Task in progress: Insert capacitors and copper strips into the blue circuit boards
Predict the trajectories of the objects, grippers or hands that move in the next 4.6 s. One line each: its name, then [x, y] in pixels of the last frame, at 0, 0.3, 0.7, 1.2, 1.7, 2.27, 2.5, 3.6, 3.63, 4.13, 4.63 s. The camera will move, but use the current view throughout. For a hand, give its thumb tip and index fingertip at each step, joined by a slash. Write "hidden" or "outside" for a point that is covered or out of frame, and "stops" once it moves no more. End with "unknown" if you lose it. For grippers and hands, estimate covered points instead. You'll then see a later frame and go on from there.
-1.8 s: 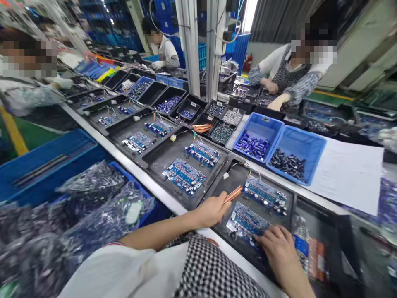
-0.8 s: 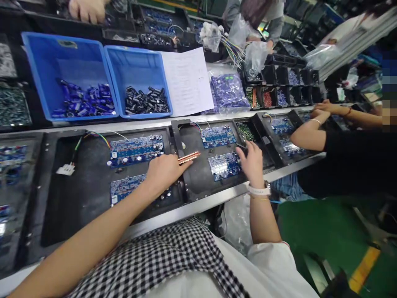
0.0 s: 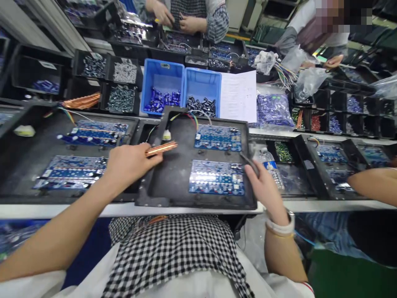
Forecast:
black tray with two blue circuit boards: [197, 161] [168, 162] [167, 158] stops
bundle of copper strips: [160, 149] [127, 152] [133, 143] [155, 142] [136, 122] [146, 133] [154, 135] [144, 145] [144, 145] [142, 175] [135, 173]
single copper strip: hidden hidden hidden hidden hidden [179, 135] hidden hidden hidden [187, 138] [187, 138]
single copper strip: hidden hidden hidden hidden hidden hidden [168, 137] hidden hidden [187, 145] [187, 145]
left hand: [161, 155]/[147, 159] [126, 157]/[114, 162] [135, 144]/[134, 155] [161, 150]/[162, 154] [145, 121]/[146, 125] [157, 133]/[155, 141] [163, 136]/[167, 137] [157, 146]/[154, 152] [157, 147]/[152, 152] [156, 164]/[162, 173] [150, 180]/[158, 189]
right hand: [246, 167]/[247, 159] [209, 166]/[214, 158] [196, 157]/[211, 138] [162, 148]/[166, 152] [187, 134]/[185, 136] [176, 137]/[173, 132] [166, 133]/[167, 136] [180, 141]/[177, 145] [180, 141]/[177, 145] [177, 159]/[178, 162] [178, 174]/[168, 173]

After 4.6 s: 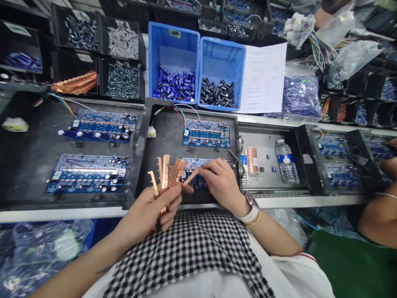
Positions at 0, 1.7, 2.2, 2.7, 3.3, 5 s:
single copper strip: [191, 177] [201, 173] stops
small dark capacitor: hidden hidden hidden hidden [228, 126] [236, 162]
left hand: [184, 187]/[190, 194] [142, 94]/[125, 80] [96, 49]/[87, 57] unknown
right hand: [204, 174]/[193, 172] [210, 183]/[198, 179] [201, 185]/[193, 183] [218, 161]/[210, 157] [231, 126]/[229, 125] [239, 167]/[234, 166]

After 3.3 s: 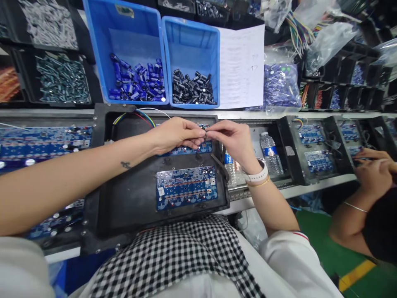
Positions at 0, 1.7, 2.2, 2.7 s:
small dark capacitor: [205, 132] [219, 171] [216, 170] [216, 169]
right hand: [209, 132]/[207, 131] [222, 177]/[217, 175] [221, 173]/[213, 173] [220, 173]/[213, 172]

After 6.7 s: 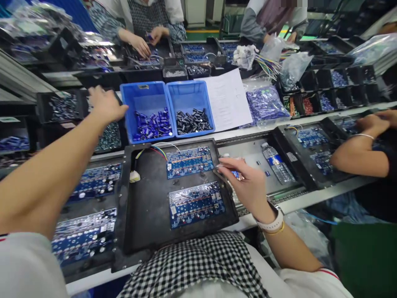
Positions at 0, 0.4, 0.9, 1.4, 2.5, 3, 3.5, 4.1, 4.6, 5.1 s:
handful of black capacitors: hidden [196, 116] [198, 119] [189, 108] [196, 195] [197, 190] [193, 194] [200, 205] [195, 201] [197, 203]
left hand: [138, 95]/[126, 83] [209, 126]/[201, 116] [202, 117]/[199, 113] [191, 100]/[194, 103] [200, 175]/[207, 180] [199, 171]/[207, 180] [203, 169]/[199, 190] [208, 183]/[216, 192] [203, 179]/[206, 187] [203, 184]/[210, 186]
right hand: [224, 169]/[220, 163] [231, 194]/[227, 193] [224, 189]/[221, 191] [222, 189]/[219, 192] [208, 158]/[203, 161] [205, 159]/[203, 162] [201, 174]/[191, 164] [210, 167]/[208, 166] [207, 173]/[202, 169] [211, 160]/[211, 161]

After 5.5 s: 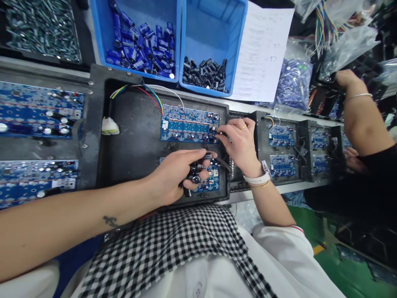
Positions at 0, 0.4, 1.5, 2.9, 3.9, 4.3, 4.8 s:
handful of black capacitors: [195, 174] [193, 183] [173, 208] [179, 235] [184, 238] stops
left hand: [208, 154]/[214, 157] [209, 163]/[213, 168] [189, 188]/[190, 190] [199, 209]/[206, 213] [204, 216]/[210, 220] [203, 211]/[204, 220] [202, 208]/[205, 221]
right hand: [218, 134]/[215, 133] [221, 148]/[218, 145] [221, 141]/[219, 140] [211, 191]/[202, 181] [214, 196]/[207, 191] [214, 197]/[207, 191] [214, 200]/[202, 192]

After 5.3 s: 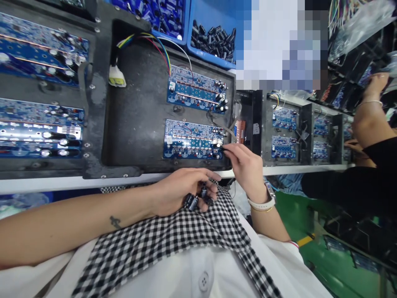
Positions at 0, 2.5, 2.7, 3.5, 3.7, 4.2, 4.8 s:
handful of blue capacitors: hidden hidden outside [166, 125] [170, 130] [165, 130] [171, 130]
single blue capacitor: hidden hidden hidden hidden [222, 98] [208, 101] hidden
right hand: [229, 151]/[221, 147] [232, 157]/[230, 154] [229, 159]/[222, 155] [215, 111]/[194, 92] [223, 102]/[213, 95] [210, 99]/[206, 100] [190, 107]/[179, 98]

